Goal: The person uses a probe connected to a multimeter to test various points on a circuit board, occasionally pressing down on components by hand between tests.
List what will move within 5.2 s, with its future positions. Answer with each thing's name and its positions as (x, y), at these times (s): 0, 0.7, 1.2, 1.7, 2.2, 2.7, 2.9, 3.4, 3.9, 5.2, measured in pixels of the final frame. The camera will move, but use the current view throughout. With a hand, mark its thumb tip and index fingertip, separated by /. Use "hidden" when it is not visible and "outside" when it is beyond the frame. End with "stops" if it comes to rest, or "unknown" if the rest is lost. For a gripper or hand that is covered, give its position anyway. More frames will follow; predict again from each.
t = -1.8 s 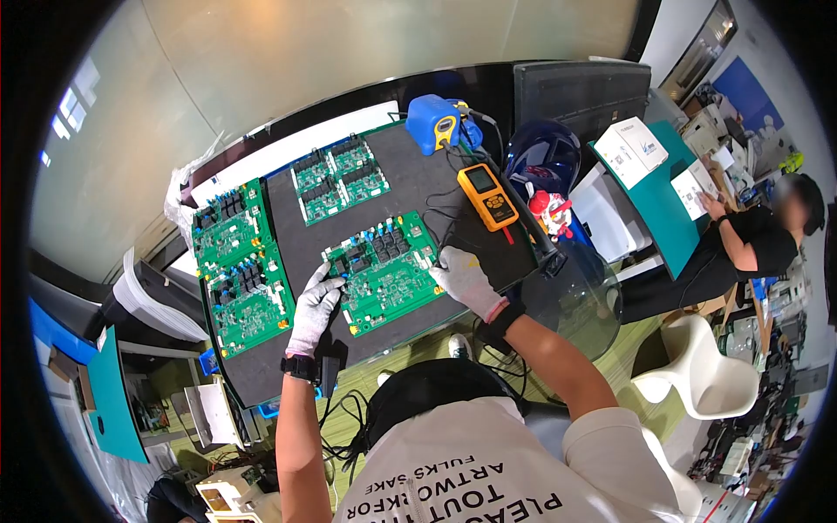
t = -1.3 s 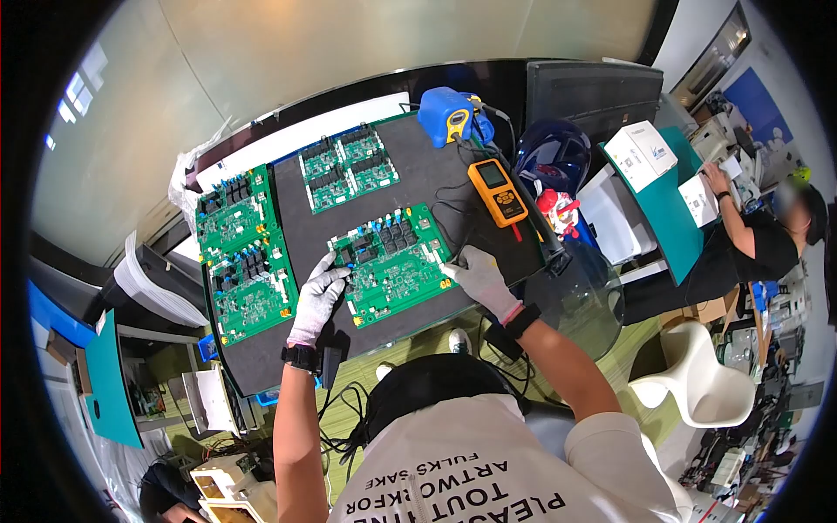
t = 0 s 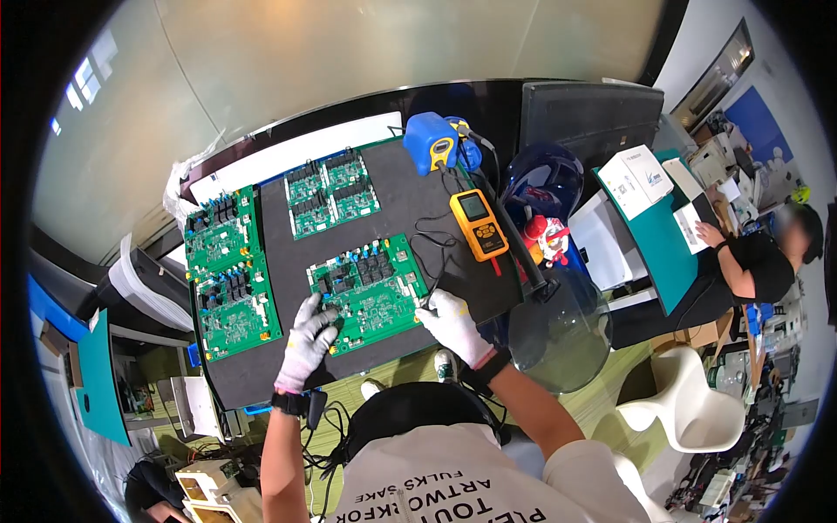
left hand: (337, 333)/(334, 314) (346, 349)/(344, 335) unknown

